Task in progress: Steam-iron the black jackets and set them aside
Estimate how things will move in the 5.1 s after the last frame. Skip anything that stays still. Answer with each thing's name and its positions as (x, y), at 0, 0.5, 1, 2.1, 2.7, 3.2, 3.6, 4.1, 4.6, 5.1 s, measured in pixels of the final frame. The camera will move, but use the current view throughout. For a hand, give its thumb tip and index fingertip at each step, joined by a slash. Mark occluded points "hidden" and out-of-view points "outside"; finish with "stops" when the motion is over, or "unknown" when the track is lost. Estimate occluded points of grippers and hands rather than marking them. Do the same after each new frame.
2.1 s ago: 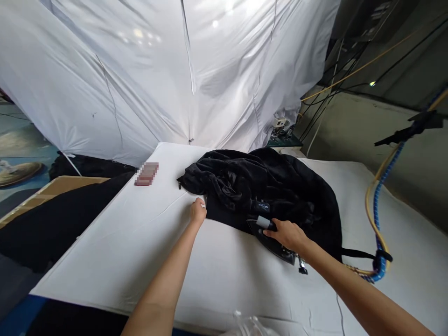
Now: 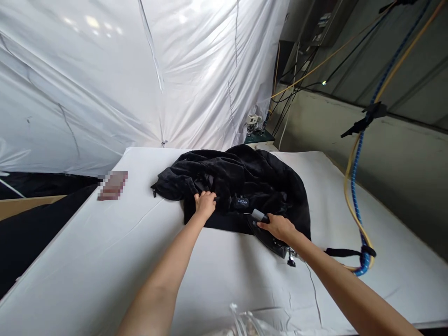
steam iron with hose: (273, 239) (267, 238) (302, 241) (331, 247) (317, 239) (309, 242) (303, 247) (296, 254) (265, 248) (239, 240)
left hand: (213, 201)/(217, 196) (220, 206)/(227, 204) (244, 213)/(243, 201) (269, 209)/(267, 202) (267, 202)/(268, 201) (263, 191)/(268, 190) (263, 196)/(269, 195) (199, 221)/(197, 216) (186, 217)/(194, 215) (187, 215)/(193, 213)
right hand: (258, 221)/(265, 222) (252, 227)/(260, 224) (289, 235)/(291, 228) (312, 230)/(316, 231) (303, 231)/(303, 225) (294, 235)/(293, 228) (290, 243)/(291, 236) (277, 240)/(281, 236) (249, 233)/(256, 231) (224, 228)/(233, 225)

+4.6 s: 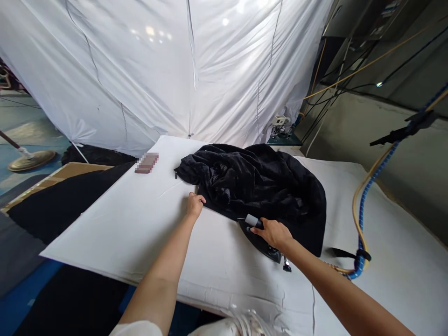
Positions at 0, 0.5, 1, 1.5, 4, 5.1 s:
black fleece-lined jacket: (253, 186) (256, 185) (252, 187) (251, 186) (261, 180) (263, 187)
steam iron with hose: (266, 243) (242, 231) (304, 258) (382, 277) (378, 247) (378, 247)
left hand: (198, 201)/(205, 201) (199, 200)/(204, 199) (205, 196)/(209, 190) (279, 214)/(277, 205) (237, 194)/(238, 189) (229, 207)/(241, 202)
right hand: (252, 227)/(260, 228) (229, 217)/(239, 217) (288, 239)/(297, 241) (369, 245)/(377, 253) (303, 177)/(309, 177) (270, 203)/(271, 196)

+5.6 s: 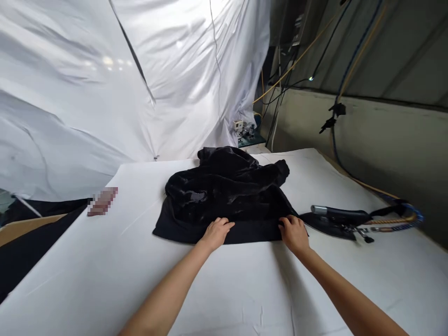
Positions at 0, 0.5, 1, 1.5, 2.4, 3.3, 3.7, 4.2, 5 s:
steam iron with hose: (336, 222) (336, 222) (336, 222) (336, 225) (307, 232) (262, 234) (223, 232) (204, 233) (184, 233)
left hand: (226, 229)/(232, 225) (264, 238)/(269, 227) (292, 236)/(297, 224) (297, 240)/(299, 227) (228, 236)/(225, 227) (201, 231)/(205, 222) (163, 223)/(166, 219) (165, 223)/(173, 219) (157, 219)/(161, 213)
right hand: (280, 225)/(279, 218) (297, 230)/(301, 230) (307, 232)/(302, 230) (321, 217)/(322, 210) (290, 227)/(296, 222) (247, 230)/(255, 223) (206, 229)/(220, 221) (187, 228)/(202, 223) (168, 217)/(183, 215)

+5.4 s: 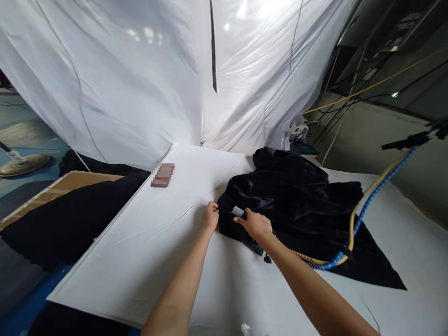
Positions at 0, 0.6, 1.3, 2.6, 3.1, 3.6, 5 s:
steam iron with hose: (252, 234) (235, 220) (233, 225) (245, 226) (274, 245) (361, 274) (436, 299)
left hand: (216, 210)/(218, 206) (197, 219)/(200, 212) (192, 229)/(195, 222) (209, 226)/(213, 221) (222, 234)/(224, 227) (270, 240)/(275, 237) (303, 252)/(310, 250)
right hand: (235, 216)/(244, 215) (219, 203)/(229, 203) (216, 214)/(225, 210) (232, 212)/(240, 211) (258, 234)/(263, 229) (340, 257)/(343, 253) (410, 274)/(409, 273)

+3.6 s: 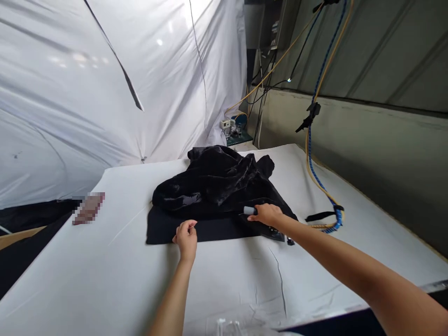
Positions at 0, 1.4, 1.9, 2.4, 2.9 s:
black fleece-lined jacket: (216, 194) (216, 194) (216, 194) (223, 192) (218, 171)
steam iron with hose: (265, 225) (312, 221) (312, 202) stops
left hand: (190, 228)/(194, 224) (223, 226)/(229, 222) (210, 239)/(219, 226) (192, 220)/(196, 221) (203, 181)/(197, 166)
right hand: (247, 218)/(255, 213) (294, 210)/(299, 209) (284, 185)/(285, 181) (269, 193)/(261, 187) (255, 162)/(253, 151)

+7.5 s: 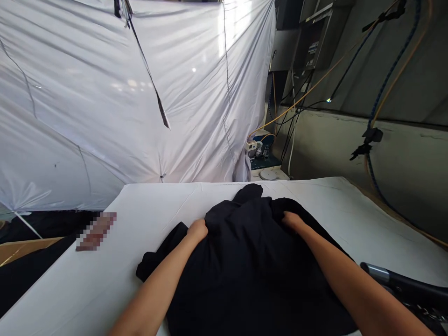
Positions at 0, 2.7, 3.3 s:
black fleece-lined jacket: (249, 266) (241, 255) (260, 294)
left hand: (201, 229)/(204, 225) (160, 234)/(157, 230) (230, 289)/(230, 264)
right hand: (283, 216)/(285, 210) (258, 237)/(256, 222) (319, 295)/(325, 276)

